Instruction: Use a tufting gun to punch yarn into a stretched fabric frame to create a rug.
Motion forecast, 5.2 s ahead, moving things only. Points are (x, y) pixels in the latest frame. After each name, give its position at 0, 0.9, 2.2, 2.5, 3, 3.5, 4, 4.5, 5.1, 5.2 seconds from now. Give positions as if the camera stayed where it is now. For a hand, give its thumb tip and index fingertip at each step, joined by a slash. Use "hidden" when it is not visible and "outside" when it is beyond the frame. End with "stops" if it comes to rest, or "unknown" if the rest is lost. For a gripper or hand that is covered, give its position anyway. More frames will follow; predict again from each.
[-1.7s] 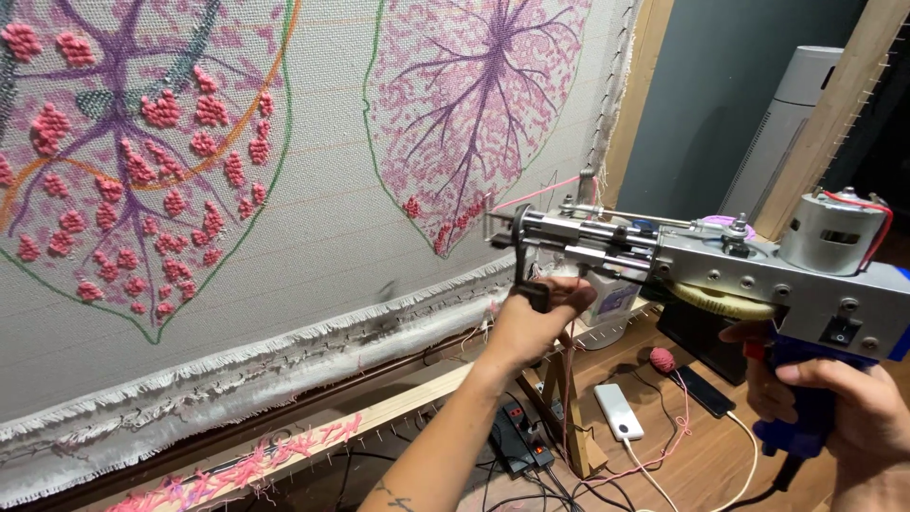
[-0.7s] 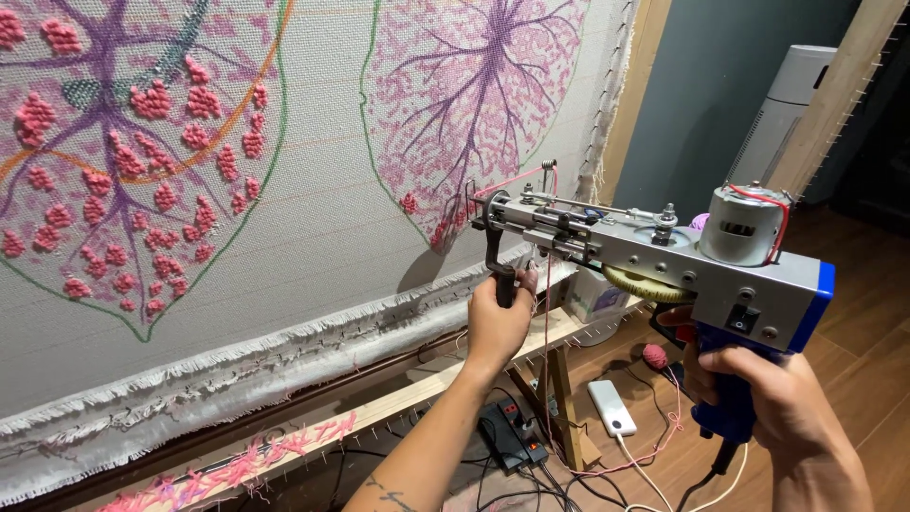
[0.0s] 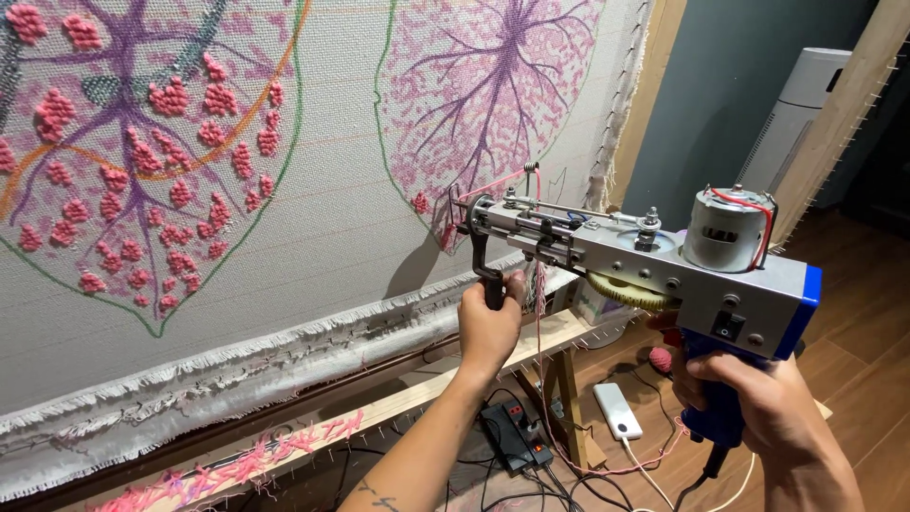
silver and blue tufting gun: (668, 273) (600, 251) (702, 266) (680, 265) (652, 256) (611, 241) (642, 246) (723, 248) (669, 254) (665, 255)
left hand: (520, 274)/(516, 292) (462, 242)/(468, 261) (555, 287)/(553, 291) (549, 295)/(550, 293) (538, 273)/(539, 271) (510, 251)/(506, 242) (527, 260)/(527, 243) (566, 276)/(563, 281) (549, 284)/(552, 277) (548, 284)/(551, 277)
right hand: (698, 364)/(679, 339) (610, 330)/(599, 326) (741, 370)/(703, 328) (716, 365)/(704, 356) (681, 350)/(667, 338) (618, 329)/(599, 310) (673, 339)/(658, 327) (753, 357)/(711, 319) (708, 353)/(696, 339) (703, 351)/(687, 336)

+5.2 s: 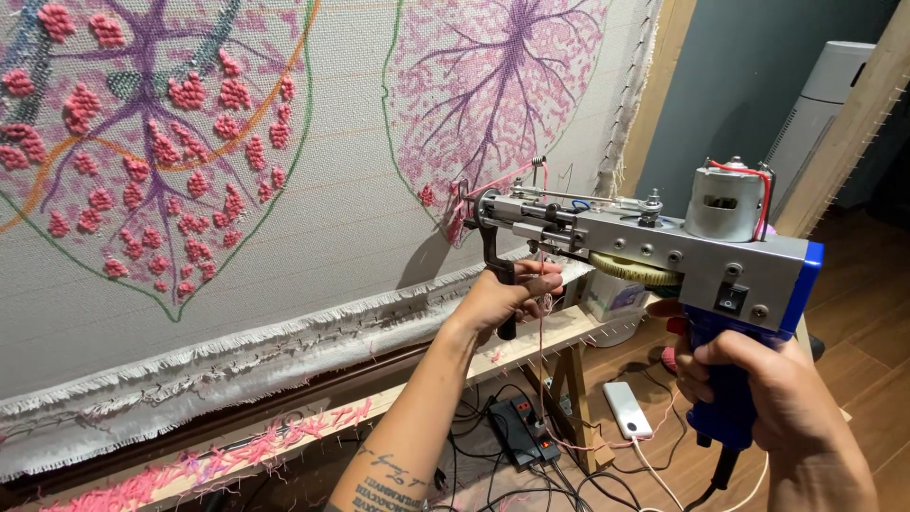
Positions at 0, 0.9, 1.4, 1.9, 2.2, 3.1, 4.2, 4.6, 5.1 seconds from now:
silver and blue tufting gun: (671, 253) (605, 248) (641, 243) (743, 247) (695, 248) (680, 254) (614, 236) (638, 236) (726, 249)
left hand: (554, 281)/(558, 275) (522, 248)/(520, 242) (536, 253)/(533, 243) (579, 268)/(588, 273) (569, 278)/(574, 270) (562, 283)/(567, 276) (524, 243)/(523, 239) (538, 244)/(531, 230) (586, 263)/(595, 268)
right hand: (708, 349)/(693, 335) (621, 323)/(617, 320) (669, 336)/(657, 325) (769, 359)/(734, 325) (733, 348)/(717, 329) (720, 351)/(700, 334) (630, 323)/(623, 312) (659, 327)/(644, 312) (765, 348)/(749, 336)

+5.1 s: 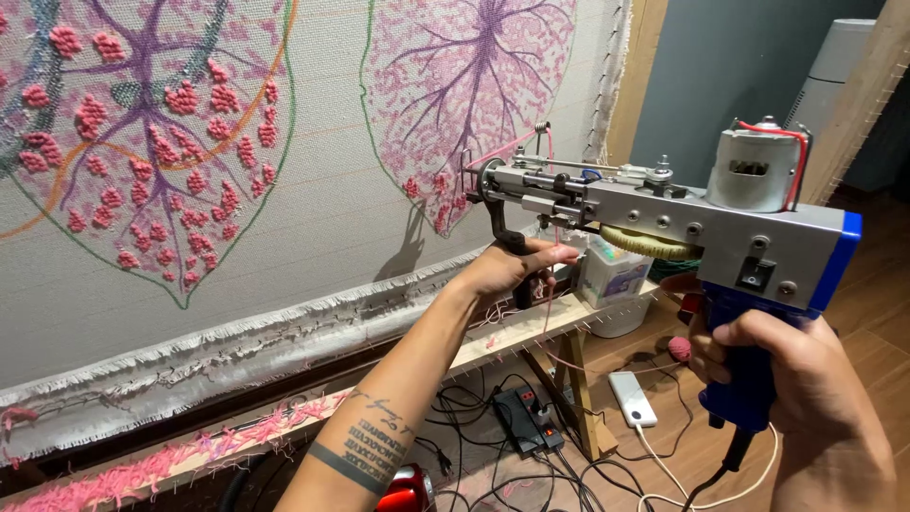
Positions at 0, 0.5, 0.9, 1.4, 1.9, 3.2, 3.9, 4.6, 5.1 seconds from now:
silver and blue tufting gun: (694, 230) (645, 229) (642, 230) (596, 220) (597, 217) (669, 230) (597, 224) (599, 216) (695, 222)
left hand: (562, 250)/(575, 255) (544, 254)/(552, 249) (545, 252)/(550, 244) (511, 236)/(513, 237) (507, 231)/(507, 231) (556, 264)/(564, 266) (519, 233)/(524, 235) (506, 228)/(509, 229) (560, 227)/(575, 234)
right hand: (731, 325)/(719, 315) (672, 321)/(656, 307) (667, 319)/(653, 304) (602, 300)/(593, 287) (597, 297)/(579, 280) (701, 323)/(687, 311) (610, 310)/(607, 301) (600, 298)/(587, 287) (722, 323)/(713, 301)

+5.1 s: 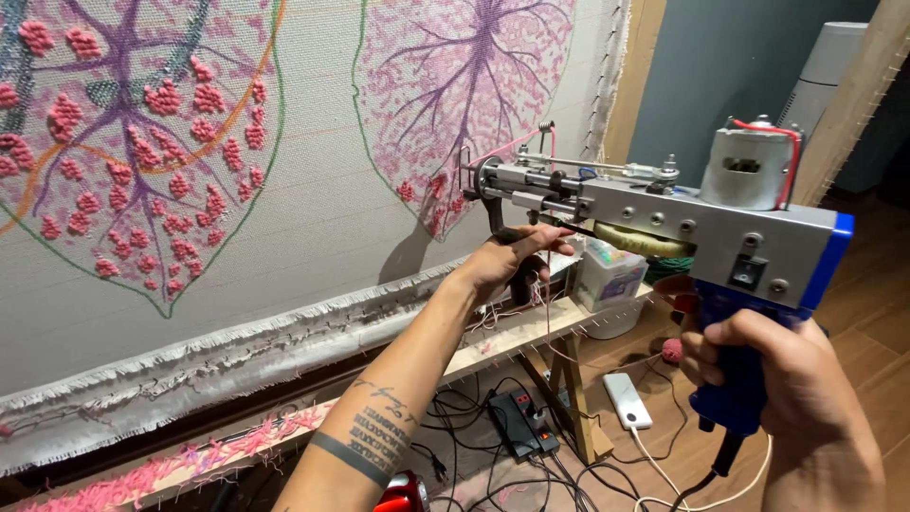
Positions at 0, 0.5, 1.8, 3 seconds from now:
silver and blue tufting gun: (690, 225) (653, 236) (592, 223) (667, 234)
left hand: (553, 230)/(569, 237) (551, 255)/(559, 256) (501, 227)/(512, 225) (547, 259)/(561, 261)
right hand: (719, 327)/(709, 305) (686, 334)/(663, 312) (604, 305)/(600, 300) (701, 326)/(685, 314)

